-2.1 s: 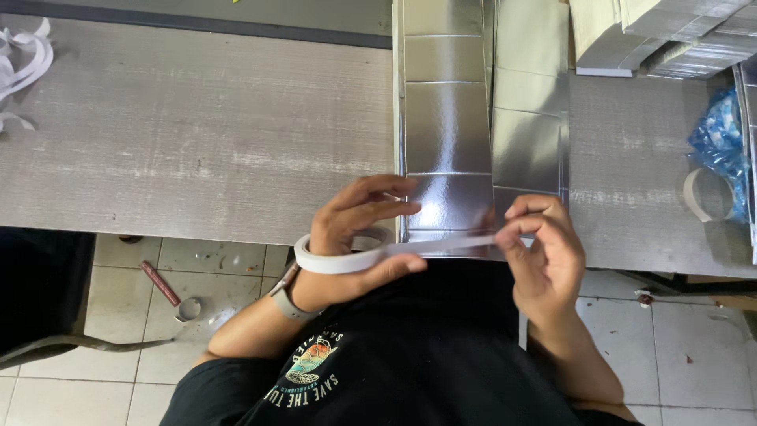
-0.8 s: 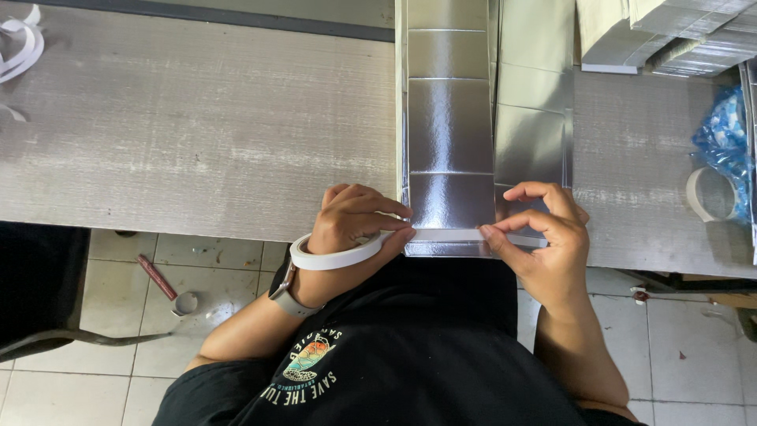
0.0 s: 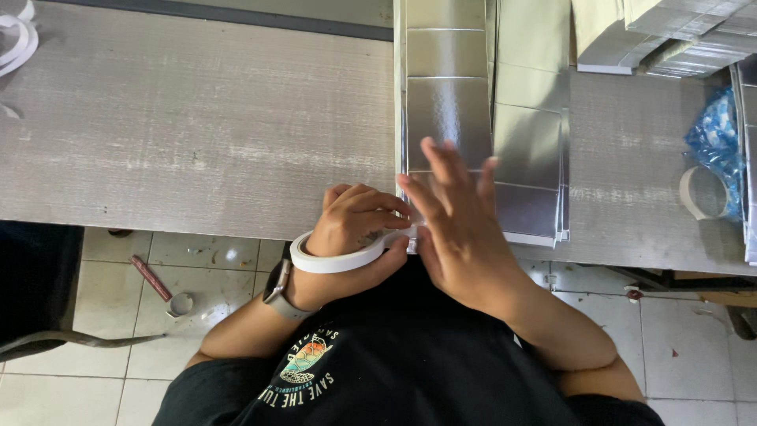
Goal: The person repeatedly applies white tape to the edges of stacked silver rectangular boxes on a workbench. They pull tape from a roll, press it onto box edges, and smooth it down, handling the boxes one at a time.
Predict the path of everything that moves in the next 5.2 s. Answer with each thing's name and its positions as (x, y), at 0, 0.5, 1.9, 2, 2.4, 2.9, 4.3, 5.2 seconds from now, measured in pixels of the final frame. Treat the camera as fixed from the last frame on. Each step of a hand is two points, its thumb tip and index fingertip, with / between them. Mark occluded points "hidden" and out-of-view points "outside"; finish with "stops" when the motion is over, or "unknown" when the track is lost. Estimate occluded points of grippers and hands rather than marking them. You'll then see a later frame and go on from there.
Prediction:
white tape roll: (337, 251) (330, 267) (360, 278) (365, 277) (350, 259) (337, 258) (339, 264) (325, 279)
left hand: (405, 240)/(409, 234) (409, 228)/(393, 234) (451, 271)/(447, 257) (456, 274)/(452, 258) (428, 271)/(422, 237) (410, 241)/(409, 239) (410, 244)/(407, 246) (404, 252)/(390, 257)
right hand: (424, 221)/(404, 177) (418, 224)/(396, 172) (470, 268)/(481, 235) (462, 261)/(471, 257) (495, 238)/(500, 254) (481, 236)/(494, 250) (513, 228)/(546, 239) (416, 237)/(398, 188)

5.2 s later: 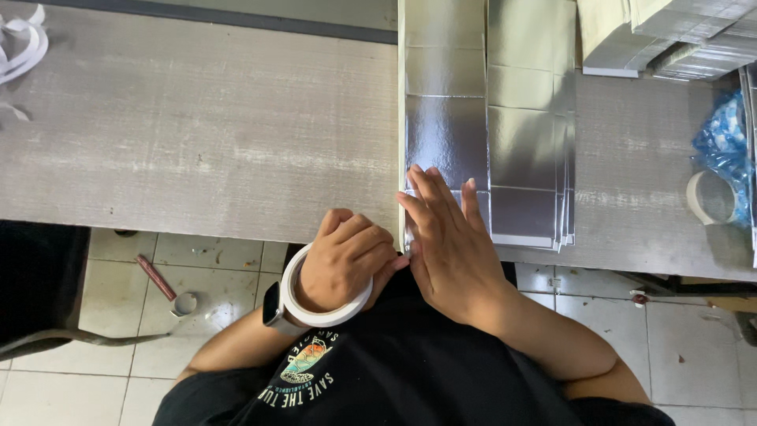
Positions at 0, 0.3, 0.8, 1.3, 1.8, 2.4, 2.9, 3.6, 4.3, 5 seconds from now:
white tape roll: (326, 284) (327, 282) (291, 291) (327, 280) (338, 272) (327, 270) (327, 266) (332, 267) (339, 251) (336, 250)
flat silver box blank: (446, 124) (446, 124) (446, 124) (449, 123) (553, 122) stops
flat silver box blank: hidden hidden hidden hidden (449, 125) (449, 125) (495, 115) (452, 120) stops
left hand: (405, 257)/(391, 262) (405, 260)/(393, 264) (373, 274)/(365, 264) (416, 270)/(397, 259) (426, 257)/(409, 248) (418, 255)/(395, 234) (414, 243)/(388, 219) (432, 262)/(406, 231) (418, 244)/(415, 229) (410, 232)/(408, 235)
right hand: (418, 242)/(400, 193) (416, 242)/(402, 192) (413, 271)/(428, 206) (460, 242)/(460, 202) (553, 234)/(545, 235) (431, 270)/(452, 217) (492, 244)/(520, 199) (491, 235)/(504, 192) (499, 236)/(514, 253) (477, 232)/(503, 252)

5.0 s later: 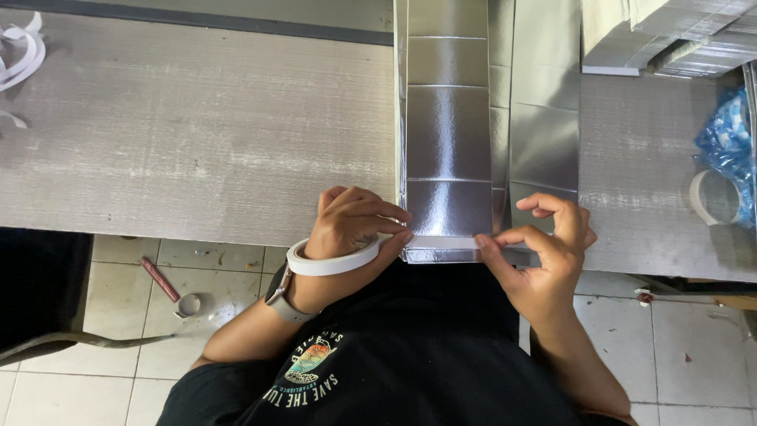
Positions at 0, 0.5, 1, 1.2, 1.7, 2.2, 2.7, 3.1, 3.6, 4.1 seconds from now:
white tape roll: (334, 253) (334, 257) (337, 260) (327, 256) (267, 311) (327, 284) (327, 279) (316, 275) (329, 265) (331, 266)
flat silver box blank: (448, 122) (448, 122) (448, 122) (448, 122) (448, 122) (502, 118) (540, 126) stops
flat silver box blank: hidden hidden hidden hidden hidden (435, 133) (435, 133) (435, 133) (486, 117) (448, 127)
left hand: (408, 234)/(406, 237) (410, 236)/(406, 237) (413, 245)/(404, 241) (399, 244)/(391, 240) (362, 282)/(354, 280) (424, 283)/(408, 266) (421, 267)/(399, 256) (397, 242)/(385, 235) (416, 248)/(391, 225) (412, 245)/(397, 225)
right hand: (476, 234)/(502, 253) (472, 235)/(501, 253) (422, 238)/(415, 185) (417, 235)/(393, 182) (418, 227)/(403, 172) (521, 221)/(553, 173) (532, 211)/(552, 183) (429, 265)/(443, 218) (493, 238)/(539, 171) (467, 244)/(506, 186)

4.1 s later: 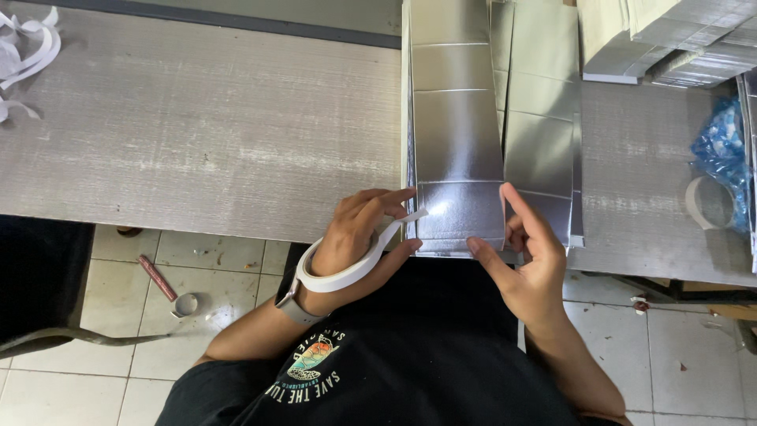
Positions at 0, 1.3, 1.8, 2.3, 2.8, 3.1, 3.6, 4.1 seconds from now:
white tape roll: (339, 260) (349, 254) (344, 255) (344, 256) (348, 260) (340, 255) (338, 273) (320, 272)
left hand: (419, 241)/(404, 222) (425, 246)/(421, 235) (416, 236)/(414, 237) (415, 237)/(414, 238) (418, 238)/(412, 239) (412, 247)/(413, 235) (413, 247)/(395, 255) (402, 259)/(382, 256)
right hand: (471, 243)/(510, 187) (499, 228)/(511, 244) (492, 230)/(506, 245) (488, 234)/(506, 249) (468, 234)/(481, 206) (422, 232)/(399, 181) (421, 233)/(401, 179) (460, 217)/(495, 151)

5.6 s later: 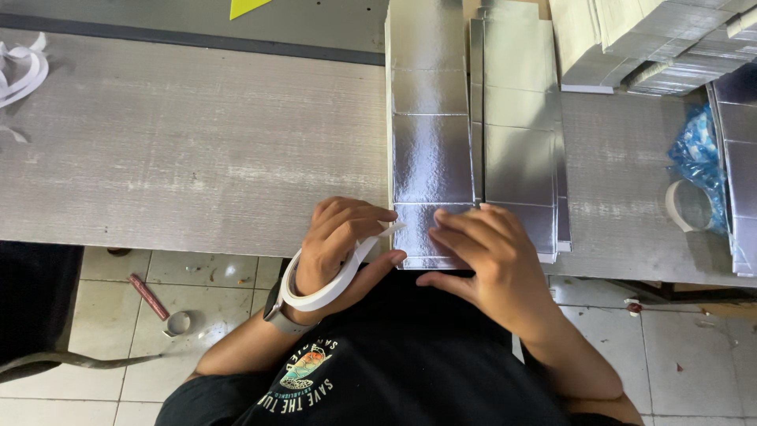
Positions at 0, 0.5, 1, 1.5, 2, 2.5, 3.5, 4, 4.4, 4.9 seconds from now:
white tape roll: (322, 277) (320, 275) (327, 272) (351, 282) (335, 267) (338, 268) (341, 272) (340, 273) (327, 269) (280, 320)
flat silver box blank: (432, 138) (478, 127) (441, 137) stops
left hand: (406, 253)/(386, 235) (408, 255)/(385, 231) (418, 263)/(395, 226) (445, 307)/(442, 259) (409, 250)/(407, 249) (409, 249)/(404, 250) (413, 247)/(405, 255) (415, 254)/(405, 254) (403, 253)/(386, 253) (353, 302)/(339, 290)
right hand: (420, 280)/(435, 233) (494, 249)/(511, 219) (452, 252)/(491, 210) (460, 266)/(470, 272) (470, 245)/(490, 261) (474, 243)/(494, 262) (506, 237)/(550, 255) (451, 240)/(470, 202) (410, 245)/(405, 194) (407, 240)/(418, 183)

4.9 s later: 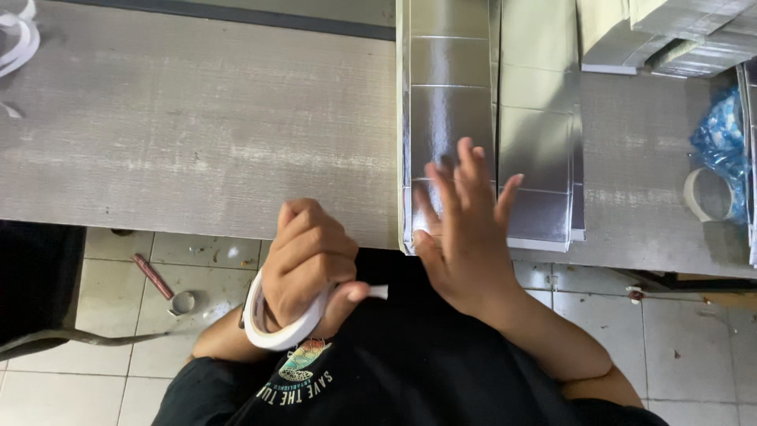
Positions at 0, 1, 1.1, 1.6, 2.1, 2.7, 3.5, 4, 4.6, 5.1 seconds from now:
white tape roll: (287, 308) (337, 280) (338, 282) (340, 262) (344, 262) (356, 273) (342, 253) (340, 250) (341, 252) (343, 256)
flat silver box blank: hidden (449, 120) (449, 120) (508, 109) (462, 115) stops
left hand: (365, 290)/(348, 276) (429, 268)/(405, 256) (427, 272)/(409, 258) (432, 243)/(402, 218) (430, 244)/(402, 218) (454, 282)/(438, 251) (417, 231)/(414, 232) stops
right hand: (417, 225)/(431, 165) (436, 271)/(450, 198) (428, 264)/(436, 213) (496, 235)/(548, 167) (471, 243)/(494, 177) (460, 253)/(470, 247) (487, 227)/(501, 242) (486, 227)/(500, 242) (483, 229)/(502, 243) (451, 232)/(474, 197)

